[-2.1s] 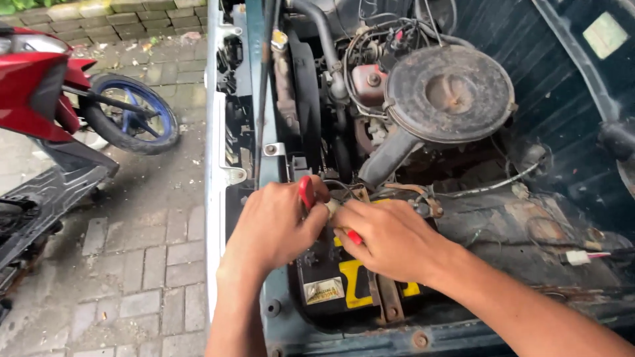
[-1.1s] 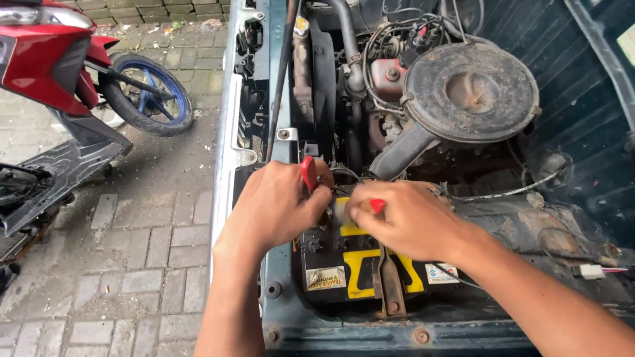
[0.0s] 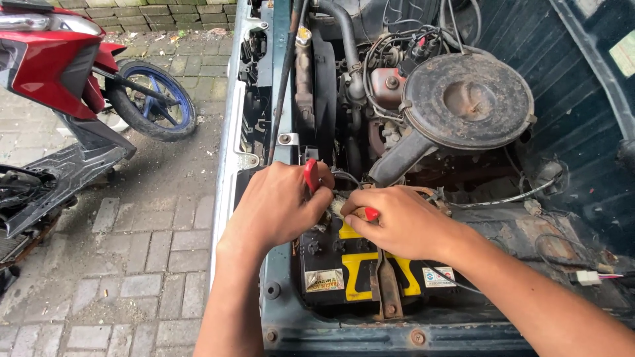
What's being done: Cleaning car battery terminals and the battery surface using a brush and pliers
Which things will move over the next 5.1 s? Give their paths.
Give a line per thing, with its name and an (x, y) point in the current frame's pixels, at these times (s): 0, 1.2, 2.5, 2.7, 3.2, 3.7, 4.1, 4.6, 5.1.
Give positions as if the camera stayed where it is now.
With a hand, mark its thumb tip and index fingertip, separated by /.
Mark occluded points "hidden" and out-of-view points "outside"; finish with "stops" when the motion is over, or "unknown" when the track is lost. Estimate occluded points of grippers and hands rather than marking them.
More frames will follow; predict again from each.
left hand: (322, 190)/(320, 197) (328, 189)/(323, 194) (329, 189)/(321, 199) (328, 189)/(323, 196) (330, 187)/(322, 196) (331, 186)/(325, 190) (332, 187)/(324, 194) stops

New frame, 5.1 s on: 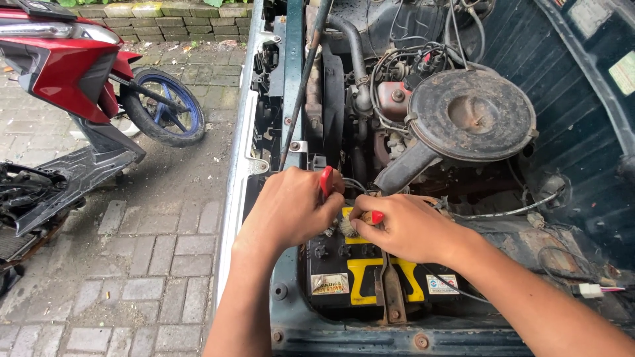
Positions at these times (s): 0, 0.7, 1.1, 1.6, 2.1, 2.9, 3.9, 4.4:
wooden brush with red tip: (363, 219) (364, 216) (363, 216) (368, 202) (364, 220) (363, 212) stops
left hand: (345, 190)/(331, 203) (340, 191)/(330, 199) (340, 192)/(331, 199) (333, 188)/(328, 195) (332, 186)/(329, 191) (332, 188)/(327, 194) (335, 189)/(329, 193) (338, 187)/(330, 193)
right hand: (360, 223)/(360, 229) (359, 216)/(362, 221) (358, 217)/(357, 217) (360, 209)/(355, 204) (357, 223)/(349, 227) (360, 214)/(354, 213) stops

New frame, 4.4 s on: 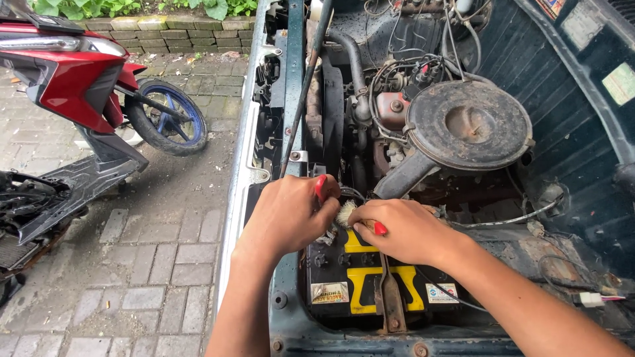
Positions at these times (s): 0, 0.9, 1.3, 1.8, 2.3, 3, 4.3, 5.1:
wooden brush with red tip: (364, 222) (366, 210) (350, 235) (334, 251) (364, 215) (369, 221) (395, 208) (415, 202)
red-handled tool: (319, 189) (315, 185) (314, 183) (301, 175) (308, 176) (314, 178) (344, 219) (341, 216)
left hand: (337, 196)/(329, 203) (330, 194)/(325, 197) (329, 190)/(324, 194) (321, 176)/(320, 182) (324, 181)/(324, 182) (330, 185)/(329, 187) (360, 234)/(370, 223) (356, 231)/(359, 223)
right hand: (357, 224)/(351, 223) (359, 213)/(356, 214) (340, 237)/(336, 237) (325, 254)/(317, 257) (361, 222)/(359, 218) (356, 217)/(362, 236) (388, 200)/(385, 203) (409, 203)/(420, 222)

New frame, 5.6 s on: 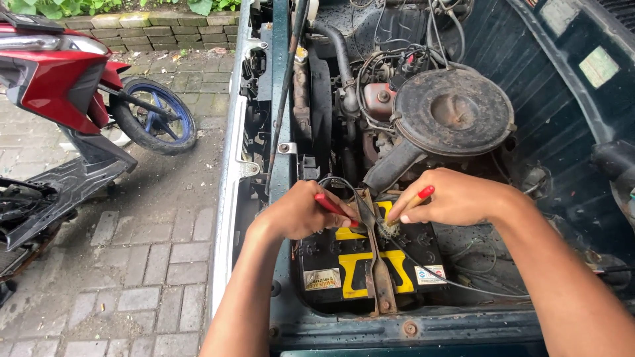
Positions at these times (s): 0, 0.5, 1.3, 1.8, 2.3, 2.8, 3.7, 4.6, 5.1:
wooden brush with red tip: (408, 206) (409, 205) (411, 205) (403, 190) (411, 188) (413, 160) (425, 217) (428, 221) (448, 237)
red-handled tool: (336, 209) (328, 207) (331, 207) (330, 207) (313, 184) (326, 170) stops
left hand: (352, 225)/(355, 216) (341, 223)/(345, 213) (344, 222)/(347, 212) (343, 222)/(346, 212) (340, 191)/(337, 189) (343, 169)/(344, 164) stops
right hand: (405, 220)/(389, 220) (408, 212)/(399, 217) (412, 218)/(399, 220) (406, 189)/(402, 199) (407, 193)/(408, 213) (414, 164)/(408, 177) (424, 228)/(407, 238) (423, 221)/(420, 242) (437, 237)/(443, 254)

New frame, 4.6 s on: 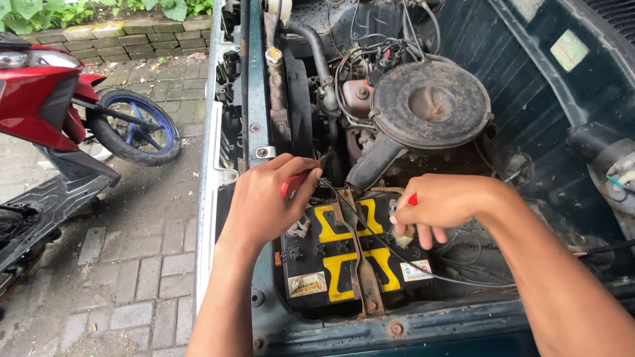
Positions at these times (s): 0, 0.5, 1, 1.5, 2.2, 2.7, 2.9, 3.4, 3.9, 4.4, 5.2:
wooden brush with red tip: (407, 218) (428, 232) (419, 252) (427, 257) (390, 237) (400, 183) (399, 178) (394, 190) (394, 177) (346, 208) (333, 206)
red-handled tool: (302, 178) (302, 177) (303, 180) (303, 179) (302, 180) (303, 188) (306, 200) (314, 203) (311, 197) (291, 185) (294, 188)
left hand: (319, 174)/(318, 170) (318, 174)/(316, 168) (319, 176)/(319, 171) (319, 176)/(318, 171) (319, 176)/(318, 171) (319, 182)/(317, 190) (316, 198)/(312, 209) (321, 202)/(322, 203) (321, 193)/(321, 194) (310, 187)/(307, 188) (306, 191)/(305, 188)
right hand: (401, 218)/(400, 239) (417, 233)/(424, 250) (403, 252)/(421, 271) (405, 255)/(429, 273) (381, 234)/(387, 259) (389, 173)/(392, 194) (394, 177)/(392, 189) (392, 190)/(389, 205) (389, 178)/(388, 187) (344, 209)/(335, 217) (327, 212)/(351, 230)

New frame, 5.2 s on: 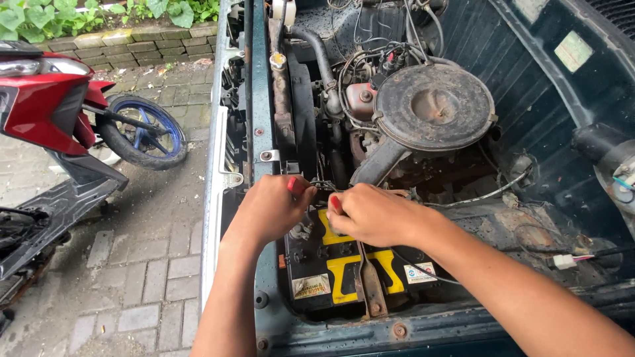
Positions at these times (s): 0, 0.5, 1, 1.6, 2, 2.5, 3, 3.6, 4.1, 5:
wooden brush with red tip: (335, 207) (331, 206) (334, 206) (353, 199) (372, 185) (369, 173) (357, 184) (348, 181) (352, 177) (362, 154)
right hand: (329, 213)/(354, 231) (334, 206)/(335, 206) (338, 209)/(343, 211) (341, 189)/(367, 211) (360, 190)/(384, 214) (364, 161)/(370, 195) (347, 178)/(366, 205) (341, 178)/(351, 185) (341, 171)/(351, 179) (359, 140)/(362, 172)

